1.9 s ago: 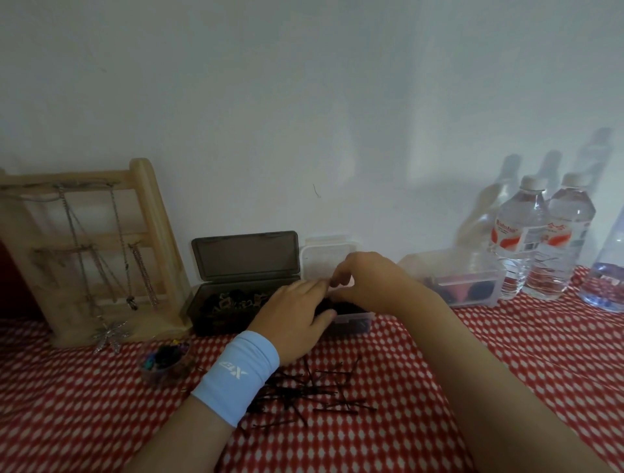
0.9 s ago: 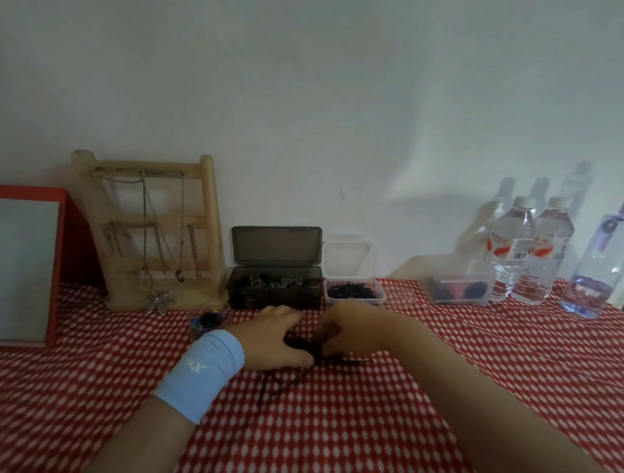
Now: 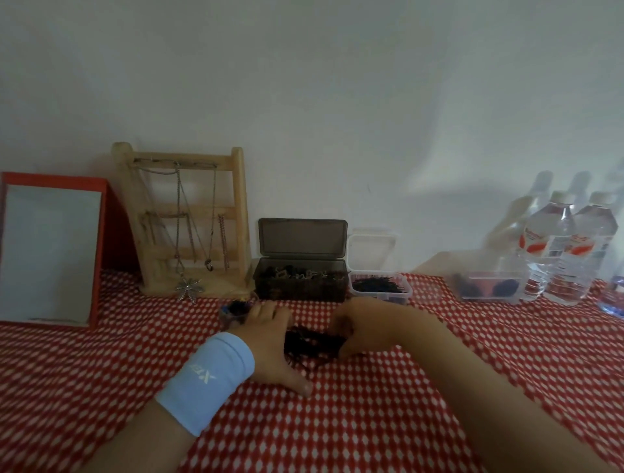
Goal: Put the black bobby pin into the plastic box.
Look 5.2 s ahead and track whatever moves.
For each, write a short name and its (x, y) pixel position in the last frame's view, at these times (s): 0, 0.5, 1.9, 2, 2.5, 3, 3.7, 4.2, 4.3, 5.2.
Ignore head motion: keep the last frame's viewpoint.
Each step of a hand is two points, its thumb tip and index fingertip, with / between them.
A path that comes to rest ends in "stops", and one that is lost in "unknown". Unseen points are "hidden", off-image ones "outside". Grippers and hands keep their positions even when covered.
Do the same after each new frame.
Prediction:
bunch of black bobby pins: (312, 343) (306, 350) (340, 339) (340, 340) (330, 335) (327, 322) (341, 290) (356, 301) (358, 301) (346, 292)
left hand: (308, 390)/(290, 316) (286, 366)/(279, 363) (341, 348)/(335, 335) (340, 349)/(336, 330) (335, 347)/(329, 329) (325, 332)/(322, 325) (327, 273)/(327, 287) (310, 315)/(309, 326) (314, 326)/(314, 331) (336, 284)/(346, 260)
right hand: (337, 354)/(325, 330) (285, 338)/(295, 334) (362, 344)/(351, 325) (355, 349)/(346, 309) (341, 336)/(329, 318) (348, 323)/(336, 316) (337, 299)/(338, 306) (352, 310)/(355, 315) (353, 308)/(353, 312) (331, 296)/(330, 300)

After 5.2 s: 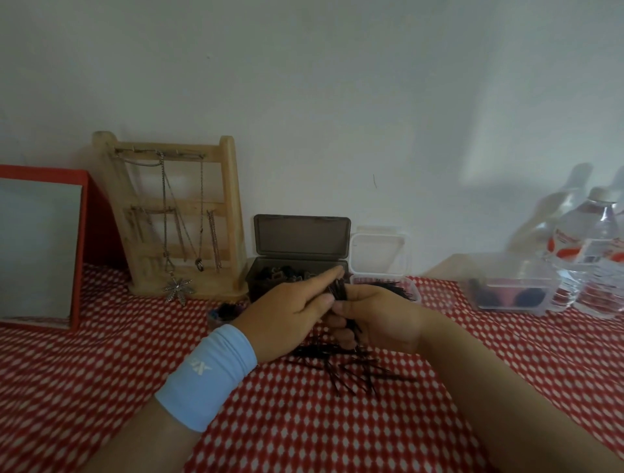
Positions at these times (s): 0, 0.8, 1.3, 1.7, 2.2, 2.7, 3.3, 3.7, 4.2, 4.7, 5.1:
bunch of black bobby pins: (343, 301) (344, 260) (376, 245) (373, 274) (385, 288) hidden hidden hidden hidden hidden hidden
bunch of black bobby pins: (336, 359) (336, 359) (336, 359) (336, 359) (336, 359) (336, 359) (317, 355) (318, 351) (304, 348) (306, 364) (336, 359)
left hand: (331, 292)/(345, 265) (303, 261)/(343, 282) (358, 239)/(362, 228) (370, 275)/(373, 255) (385, 300)/(379, 267) (362, 318)/(357, 308) (310, 383)/(307, 314) (272, 381)/(281, 322) (281, 352)/(298, 344) (281, 359)/(289, 351) (332, 372)/(341, 349)
right hand: (327, 305)/(325, 310) (334, 263)/(326, 266) (375, 249)/(369, 254) (375, 279)/(365, 270) (394, 279)/(377, 277) (361, 325)/(373, 325) (341, 336)/(332, 333) (315, 320)/(303, 313) (299, 364)/(299, 348) (312, 362)/(288, 345) (408, 383)/(391, 358)

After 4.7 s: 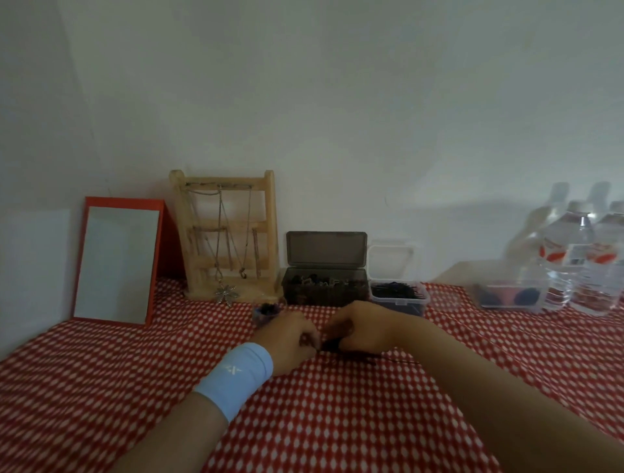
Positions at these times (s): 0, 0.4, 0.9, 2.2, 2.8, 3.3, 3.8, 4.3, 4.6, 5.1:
bunch of black bobby pins: (336, 346) (359, 344) (350, 347) (349, 343) (379, 300) (383, 304) (381, 308) (380, 299) (380, 297) (384, 292)
left hand: (316, 342)/(322, 337) (358, 354)/(364, 338) (321, 358)/(335, 321) (345, 342)/(348, 337) (349, 278)/(360, 270) (372, 281)/(382, 266) (366, 264)/(374, 256) (370, 267)/(383, 253) (368, 270)/(384, 260) (371, 261)/(377, 250)
right hand: (341, 344)/(320, 333) (420, 361)/(406, 344) (357, 365)/(350, 323) (359, 348)/(350, 325) (370, 298)/(366, 304) (373, 297)/(368, 301) (370, 306)/(365, 308) (365, 297)/(364, 302) (366, 295)/(363, 299) (371, 286)/(365, 288)

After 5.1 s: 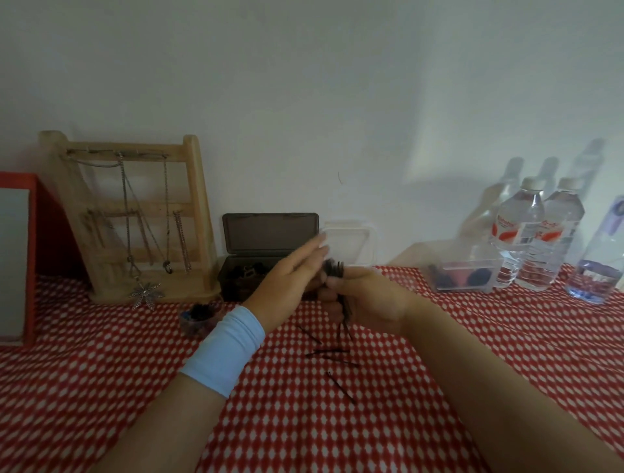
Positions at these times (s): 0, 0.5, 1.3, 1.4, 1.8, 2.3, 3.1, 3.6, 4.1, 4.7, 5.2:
bunch of black bobby pins: (338, 285) (366, 243) (351, 227) (343, 242) (349, 275) (357, 275) (344, 280) hidden hidden hidden hidden
left hand: (322, 251)/(329, 237) (321, 270)/(350, 296) (310, 242)/(321, 250) (311, 239)/(322, 242) (325, 259)/(331, 249) (345, 268)/(344, 251) (345, 297)/(341, 258) (337, 278)/(343, 256) (309, 337)/(320, 330) (319, 356)/(327, 332) (333, 353)/(330, 352)
right hand: (323, 279)/(316, 283) (353, 238)/(350, 234) (349, 234)/(340, 237) (344, 248)/(333, 253) (352, 266)/(334, 249) (370, 261)/(355, 259) (347, 290)/(343, 255) (368, 277)/(342, 259) (344, 339)/(332, 340) (336, 358)/(325, 348) (336, 349)/(326, 346)

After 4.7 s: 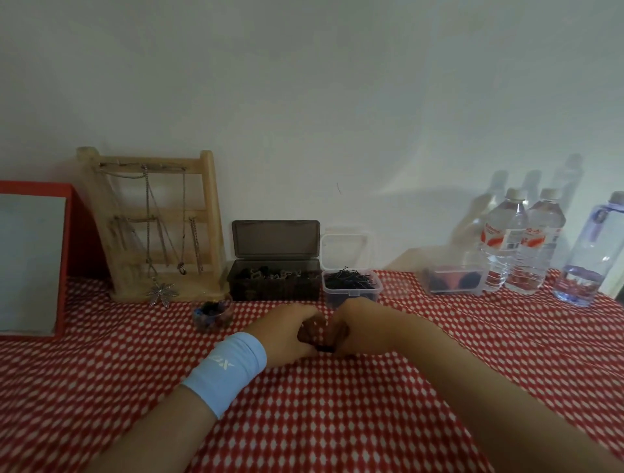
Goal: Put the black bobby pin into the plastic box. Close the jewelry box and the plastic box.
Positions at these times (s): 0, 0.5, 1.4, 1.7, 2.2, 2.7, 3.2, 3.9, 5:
small bunch of black bobby pins: (325, 347) (328, 342) (351, 268) hidden hidden hidden hidden hidden hidden
clear plastic box with hinged lid: (350, 287) (350, 287) (350, 287) (350, 287) (350, 287) (352, 282) (354, 282) (352, 285) (337, 294)
left hand: (319, 348)/(326, 327) (331, 345)/(329, 345) (340, 263)/(344, 256) (340, 263)/(350, 254) (328, 268)/(339, 262) (323, 244)/(331, 228) (348, 276)/(344, 279) (352, 289)/(345, 281) (266, 245)/(262, 217)
right hand: (334, 350)/(324, 341) (335, 342)/(325, 341) (358, 261)/(351, 258) (359, 260)/(349, 260) (357, 264)/(338, 270) (377, 243)/(367, 224) (356, 275)/(346, 273) (352, 292)/(347, 279) (294, 242)/(290, 225)

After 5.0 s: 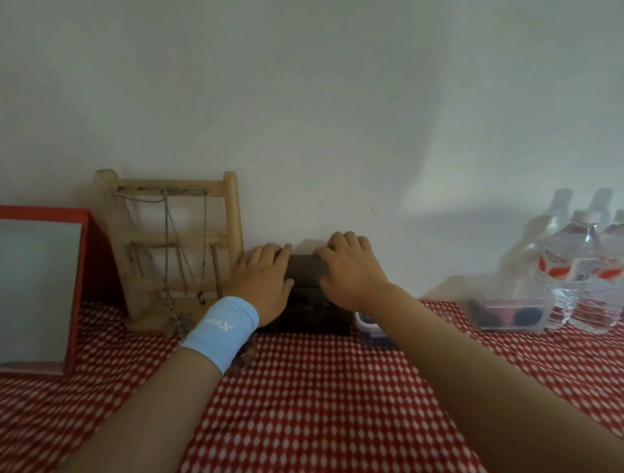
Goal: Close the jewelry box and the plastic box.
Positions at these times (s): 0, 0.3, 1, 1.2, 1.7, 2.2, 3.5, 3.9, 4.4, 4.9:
clear plastic box with hinged lid: (375, 330) (375, 330) (381, 321) (382, 315) (377, 304) (385, 305) stops
small round container of colorful hair ties: (242, 355) (242, 355) (242, 355) (242, 355) (242, 355) (240, 354) (394, 361) (394, 361) (389, 357) (393, 355)
small clear round lid: (439, 324) (439, 324) (439, 324) (439, 324) (439, 324) (439, 324) (435, 311) (399, 316) (389, 339) (392, 338)
left hand: (293, 275)/(288, 242) (290, 311)/(288, 297) (327, 324)/(332, 292) (322, 317)/(333, 289) (321, 318)/(330, 291) (244, 361)/(244, 338) (398, 309)/(401, 289) (383, 302)/(388, 295) (374, 331)/(380, 324) (389, 334)/(389, 335)
right hand: (323, 272)/(318, 251) (318, 310)/(313, 303) (383, 341)/(371, 303) (388, 333)/(376, 302) (378, 314)/(372, 290) (260, 357)/(251, 358) (441, 310)/(436, 296) (395, 330)/(390, 285) (385, 366)/(379, 326) (390, 350)/(382, 323)

